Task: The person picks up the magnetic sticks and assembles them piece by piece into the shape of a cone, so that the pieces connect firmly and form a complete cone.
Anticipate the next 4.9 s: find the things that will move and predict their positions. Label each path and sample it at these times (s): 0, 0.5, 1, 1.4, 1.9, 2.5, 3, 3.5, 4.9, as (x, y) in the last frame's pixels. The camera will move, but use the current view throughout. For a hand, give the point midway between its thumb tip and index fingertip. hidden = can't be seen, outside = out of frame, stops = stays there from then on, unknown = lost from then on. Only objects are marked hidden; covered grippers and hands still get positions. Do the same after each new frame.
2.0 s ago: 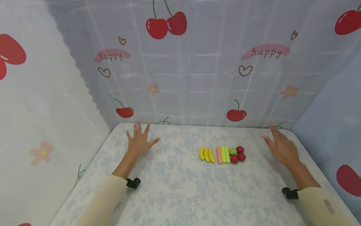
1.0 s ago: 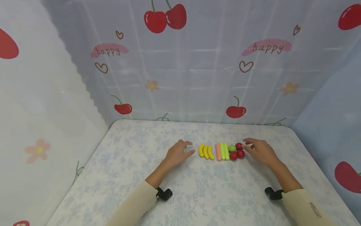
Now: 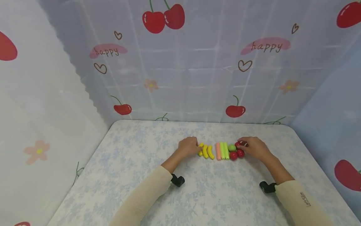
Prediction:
yellow curved magnetic stick: (201, 149) (199, 149) (194, 149) (192, 154) (192, 162) (193, 173) (192, 182) (192, 186) (191, 187)
red magnetic ball: (238, 145) (239, 144) (240, 141) (234, 145) (215, 157) (203, 165) (201, 168) (199, 173) (197, 174)
left hand: (200, 149) (199, 149) (195, 148) (194, 153) (194, 162) (195, 172) (198, 177) (198, 180) (196, 180)
right hand: (240, 145) (239, 145) (241, 142) (235, 146) (216, 159) (204, 167) (202, 170) (200, 173) (209, 147)

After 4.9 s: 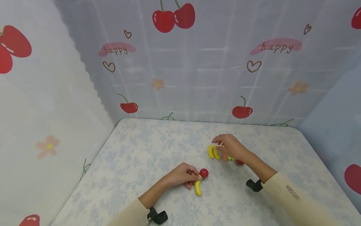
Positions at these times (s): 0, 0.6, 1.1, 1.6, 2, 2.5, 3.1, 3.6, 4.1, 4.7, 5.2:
yellow curved magnetic stick: (197, 186) (197, 186) (198, 185) (198, 185) (198, 183) (199, 181) (198, 180) (199, 181) (200, 180) (206, 188) (205, 191)
yellow curved magnetic stick: (210, 152) (209, 152) (207, 152) (205, 147) (208, 149) (211, 155) (210, 159) (210, 161) (209, 161) (208, 165) (205, 167)
red magnetic ball: (204, 173) (203, 173) (203, 171) (202, 170) (201, 169) (200, 166) (199, 165) (199, 166) (200, 166) (200, 174) (198, 178)
left hand: (203, 179) (202, 179) (202, 178) (201, 178) (201, 176) (201, 174) (200, 173) (201, 173) (201, 172) (201, 176) (200, 174)
right hand: (215, 147) (211, 150) (208, 151) (208, 148) (210, 152) (214, 158) (213, 161) (212, 163) (212, 164) (210, 167) (208, 169)

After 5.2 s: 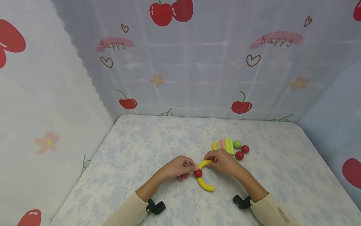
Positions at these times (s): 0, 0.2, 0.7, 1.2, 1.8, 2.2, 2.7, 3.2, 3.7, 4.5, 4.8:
red magnetic ball: (245, 149) (245, 149) (245, 149) (245, 149) (245, 149) (244, 149) (245, 148) (239, 141) (227, 147) (214, 157) (213, 159)
right hand: (208, 164) (207, 164) (207, 162) (225, 146) (246, 145) (246, 150) (246, 149) (240, 143) (228, 148) (215, 159) (214, 160)

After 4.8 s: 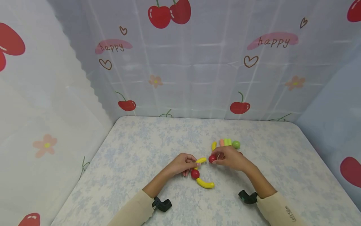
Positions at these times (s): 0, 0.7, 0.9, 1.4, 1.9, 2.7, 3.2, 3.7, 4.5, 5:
yellow curved magnetic stick: (205, 185) (206, 186) (207, 187) (209, 189) stops
yellow curved magnetic stick: (199, 163) (199, 164) (198, 166) (195, 170) (194, 173) stops
yellow curved magnetic stick: (214, 146) (214, 146) (214, 146) (214, 146) (214, 146) (214, 149) (213, 150) (210, 151) (214, 160) (215, 165)
red magnetic ball: (195, 175) (196, 176) (195, 178) (197, 181) stops
red magnetic ball: (213, 159) (211, 161) (208, 162) (205, 162) stops
right hand: (214, 161) (212, 162) (210, 163) (208, 163) (209, 161) (217, 147) (214, 151) (211, 154) (214, 161) (213, 167)

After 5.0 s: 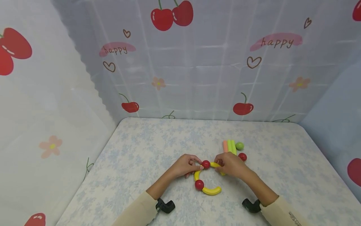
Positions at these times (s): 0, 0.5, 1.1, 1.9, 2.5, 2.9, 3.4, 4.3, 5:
yellow curved magnetic stick: (212, 192) (218, 190) (224, 188) (223, 188) (223, 182) (222, 178) (221, 176) stops
yellow curved magnetic stick: (197, 175) (199, 177) (201, 181) (201, 181) (203, 190) (205, 192) stops
yellow curved magnetic stick: (218, 166) (216, 164) (214, 164) (214, 163) (201, 165) (197, 168) stops
red magnetic ball: (199, 185) (205, 188) (211, 190) (211, 191) (216, 192) (218, 190) stops
red magnetic ball: (206, 164) (205, 165) (202, 168) (203, 168) (197, 176) (196, 180) stops
left hand: (204, 167) (203, 170) (198, 166) (215, 163) (205, 166) (201, 168) stops
right hand: (216, 168) (215, 166) (219, 164) (228, 188) (226, 181) (223, 177) (221, 174) (238, 154) (242, 159)

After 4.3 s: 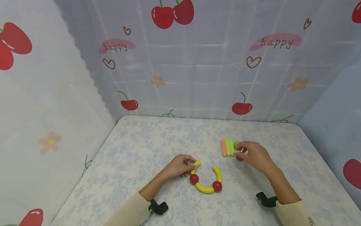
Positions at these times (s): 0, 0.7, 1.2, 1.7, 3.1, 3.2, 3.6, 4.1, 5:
red magnetic ball: (240, 156) (240, 156) (240, 156) (238, 155) (211, 160) (210, 160) (206, 162) stops
right hand: (236, 153) (240, 158) (239, 159) (237, 158) (212, 161) (210, 161) (206, 162) (207, 162) (218, 173)

